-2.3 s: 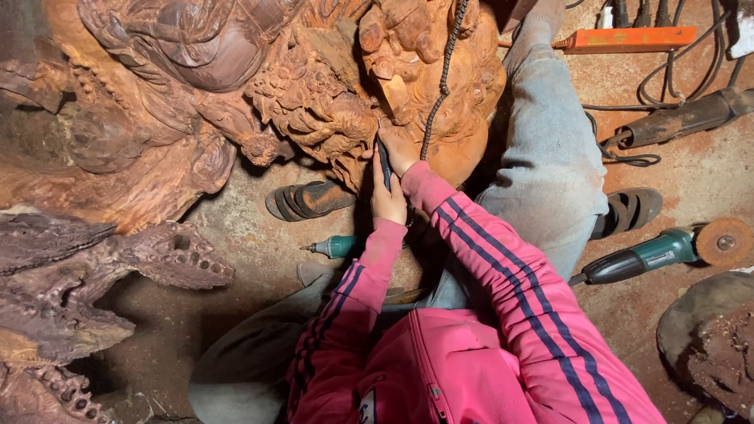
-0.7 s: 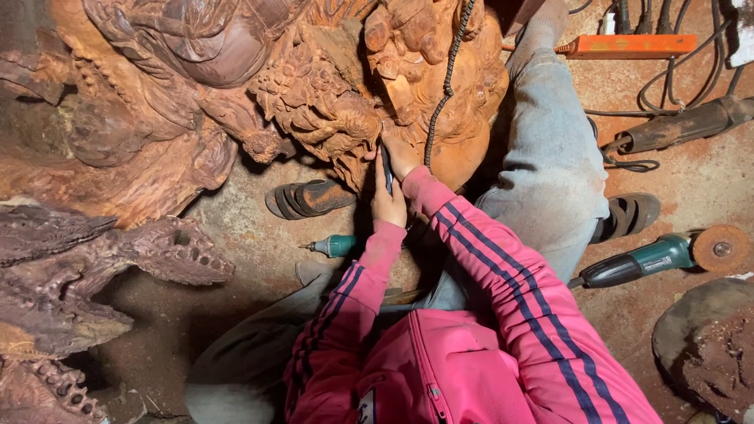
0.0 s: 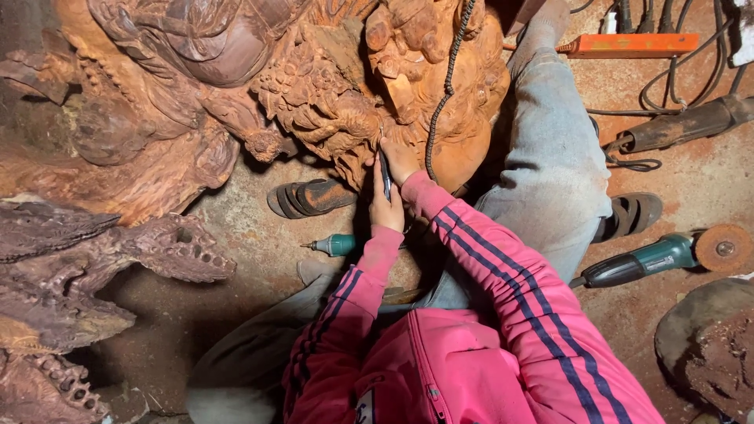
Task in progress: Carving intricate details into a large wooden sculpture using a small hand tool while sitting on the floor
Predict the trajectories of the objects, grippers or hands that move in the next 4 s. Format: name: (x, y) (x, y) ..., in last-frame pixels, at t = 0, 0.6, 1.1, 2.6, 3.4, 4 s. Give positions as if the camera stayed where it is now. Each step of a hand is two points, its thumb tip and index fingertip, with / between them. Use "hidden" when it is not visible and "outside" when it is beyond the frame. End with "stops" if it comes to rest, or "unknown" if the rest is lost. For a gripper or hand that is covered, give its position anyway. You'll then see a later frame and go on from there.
left hand: (393, 187)/(376, 161) (384, 177)/(374, 160) (384, 178)/(373, 162) (380, 175)/(369, 155) (384, 178)/(371, 157) (383, 187)/(370, 167)
right hand: (376, 140)/(374, 156) (375, 139)/(377, 146) (378, 140)/(383, 141) (373, 138)/(379, 145) (373, 141)/(379, 147) (370, 153)/(378, 154)

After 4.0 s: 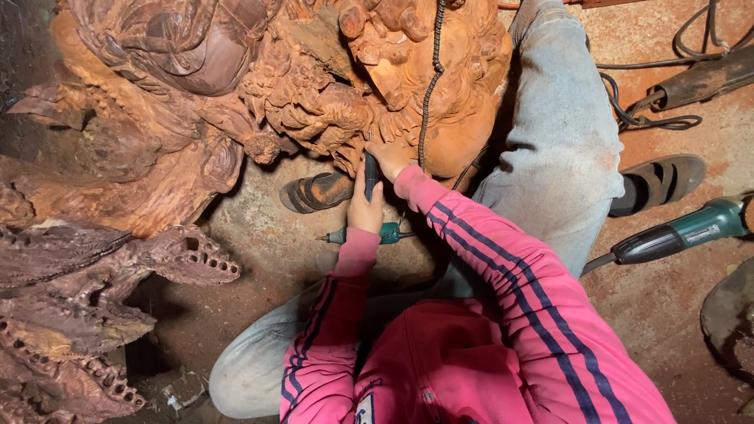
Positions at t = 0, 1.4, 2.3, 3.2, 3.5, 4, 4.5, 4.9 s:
small black rotary carving tool: (371, 174) (386, 176) (406, 184) (405, 186) (407, 185) (404, 179) (408, 172) (412, 176)
left hand: (376, 181)/(361, 163) (393, 184)/(376, 165) (414, 194)/(402, 180) (413, 194)/(400, 181) (415, 194)/(403, 182) (411, 189)/(399, 176) stops
right hand: (358, 148)/(370, 148) (373, 145)/(379, 154) (390, 157)/(403, 168) (387, 159)/(401, 173) (390, 161)/(405, 173) (388, 156)/(397, 165) (390, 149)/(406, 163) (397, 151)/(410, 164)

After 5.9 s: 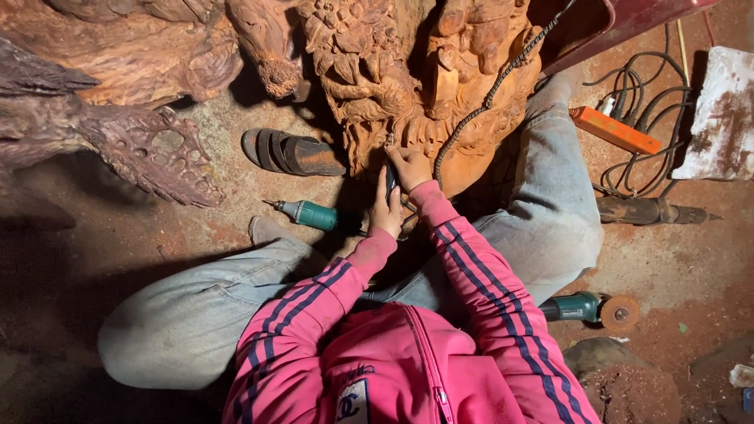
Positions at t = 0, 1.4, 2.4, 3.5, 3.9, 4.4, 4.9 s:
small black rotary carving tool: (390, 178) (395, 175) (396, 174) (348, 161) (348, 160) (363, 161) (358, 163)
left hand: (394, 190)/(383, 172) (399, 186)/(389, 165) (400, 188)/(389, 164) (366, 175)/(363, 152) (368, 177)/(363, 153) (381, 176)/(373, 149) (374, 178)/(362, 154)
right hand: (389, 149)/(390, 165) (395, 145)/(396, 160) (395, 145)/(393, 160) (365, 138)/(356, 150) (365, 139)/(354, 149) (374, 134)/(360, 143) (370, 137)/(359, 144)

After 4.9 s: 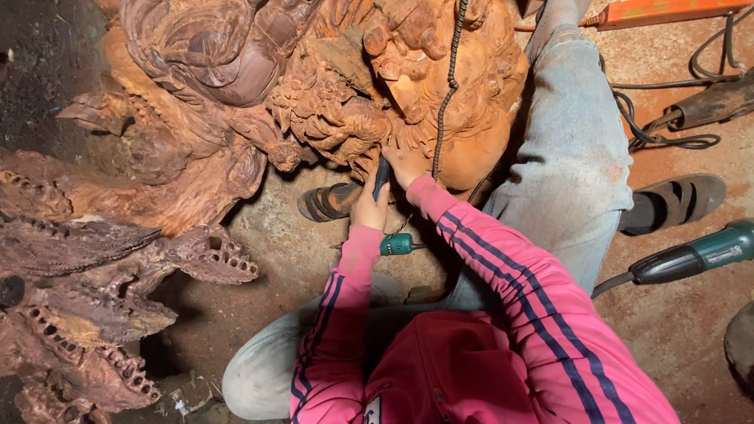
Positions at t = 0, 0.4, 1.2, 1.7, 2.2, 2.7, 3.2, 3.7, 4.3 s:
small black rotary carving tool: (381, 177) (388, 177) (402, 193) (408, 201) (411, 195) (413, 197) (411, 198) (417, 201) (419, 206)
left hand: (389, 184)/(378, 168) (394, 182)/(382, 163) (405, 199)/(396, 187) (411, 210)/(401, 198) (413, 203)/(405, 190) (409, 205)/(404, 191) (411, 205)/(405, 191) (416, 208)/(409, 195) (418, 212)/(410, 197)
right hand: (381, 151)/(384, 160) (387, 147)/(388, 158) (391, 161)/(403, 181) (395, 183)/(411, 194) (403, 176)/(421, 191) (410, 177)/(425, 193) (408, 180)/(424, 196) (412, 183)/(427, 197) (416, 188)/(431, 197)

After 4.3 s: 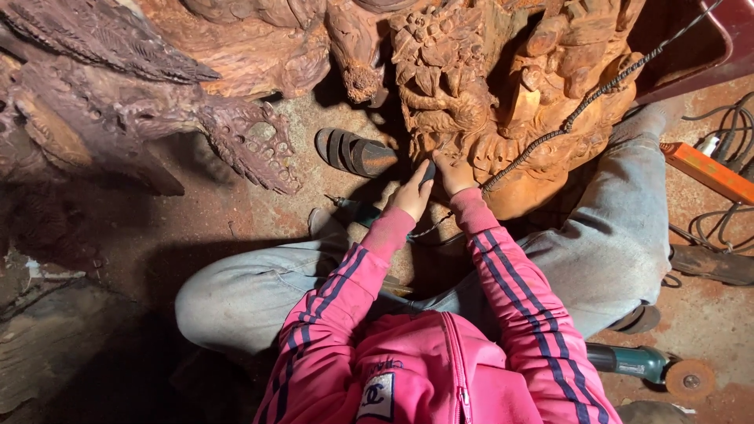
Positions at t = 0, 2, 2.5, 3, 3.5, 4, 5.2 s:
small black rotary carving tool: (428, 173) hidden hidden (424, 178) (432, 150) (409, 146) (391, 141)

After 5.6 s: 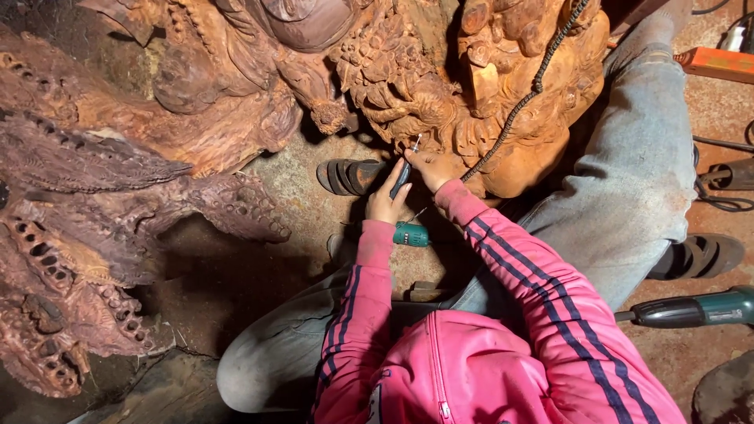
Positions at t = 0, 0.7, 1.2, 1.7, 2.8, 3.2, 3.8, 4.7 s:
small black rotary carving tool: (401, 179) (396, 177) (393, 173) (388, 171) (387, 169) (385, 168) (390, 169) (395, 167)
left hand: (409, 187)/(401, 162) (404, 186)/(396, 162) (400, 183)/(395, 158) (395, 181)/(392, 156) (393, 180)/(390, 155) (392, 178)/(388, 153) (396, 180)/(393, 155) (401, 177)/(392, 152)
right hand: (401, 153)/(408, 167) (399, 152)/(405, 168) (396, 149)/(399, 160) (395, 148)/(395, 157) (394, 145)/(393, 156) (392, 143)/(394, 157) (396, 145)/(400, 160) (397, 144)/(403, 159)

